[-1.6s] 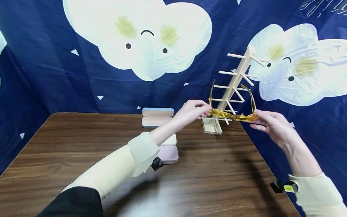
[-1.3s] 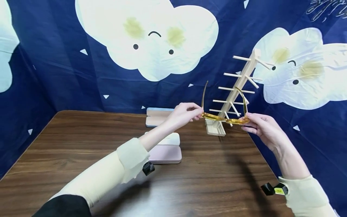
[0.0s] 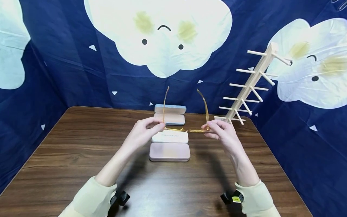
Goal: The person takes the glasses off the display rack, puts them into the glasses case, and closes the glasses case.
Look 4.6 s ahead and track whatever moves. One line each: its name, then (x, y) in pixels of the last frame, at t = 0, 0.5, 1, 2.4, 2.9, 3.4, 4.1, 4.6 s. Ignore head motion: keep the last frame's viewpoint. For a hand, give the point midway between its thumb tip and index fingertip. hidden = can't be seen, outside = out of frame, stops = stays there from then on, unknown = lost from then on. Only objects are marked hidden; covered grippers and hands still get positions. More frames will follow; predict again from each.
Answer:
yellow glasses: (187, 130) (180, 136) (177, 141) (177, 144) (178, 142) stops
left hand: (159, 125) (154, 131) (152, 136) (153, 139) (154, 133) stops
right hand: (202, 124) (195, 130) (192, 134) (192, 138) (193, 138) (193, 137) (193, 136) (189, 136)

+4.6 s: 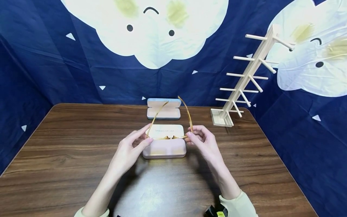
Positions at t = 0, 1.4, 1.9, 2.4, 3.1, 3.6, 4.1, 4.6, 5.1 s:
yellow glasses: (170, 138) (170, 138) (170, 138) (169, 139) (169, 140) (170, 141) (169, 140) (169, 137) (168, 128)
left hand: (146, 132) (150, 138) (149, 138) (148, 138) (146, 139) (145, 139) (144, 137) (144, 134) (143, 126)

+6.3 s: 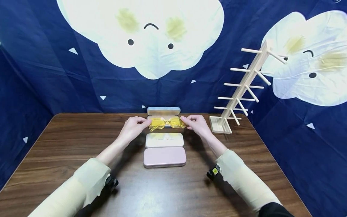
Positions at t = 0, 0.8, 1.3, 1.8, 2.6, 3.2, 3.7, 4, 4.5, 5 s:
left hand: (145, 122) (145, 118) (145, 117) (144, 119) (145, 118) (144, 118) (142, 113) (143, 111) stops
right hand: (178, 121) (175, 119) (174, 118) (172, 119) (173, 120) (173, 118) (175, 114) (174, 110) (172, 112) (172, 113)

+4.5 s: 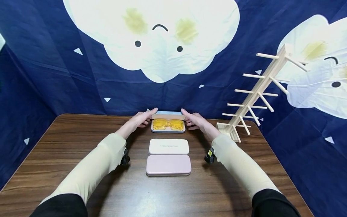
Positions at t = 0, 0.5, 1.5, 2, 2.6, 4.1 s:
left hand: (150, 115) (149, 115) (149, 116) (149, 117) (150, 118) (149, 124)
right hand: (178, 116) (177, 118) (178, 118) (178, 119) (177, 120) (178, 126)

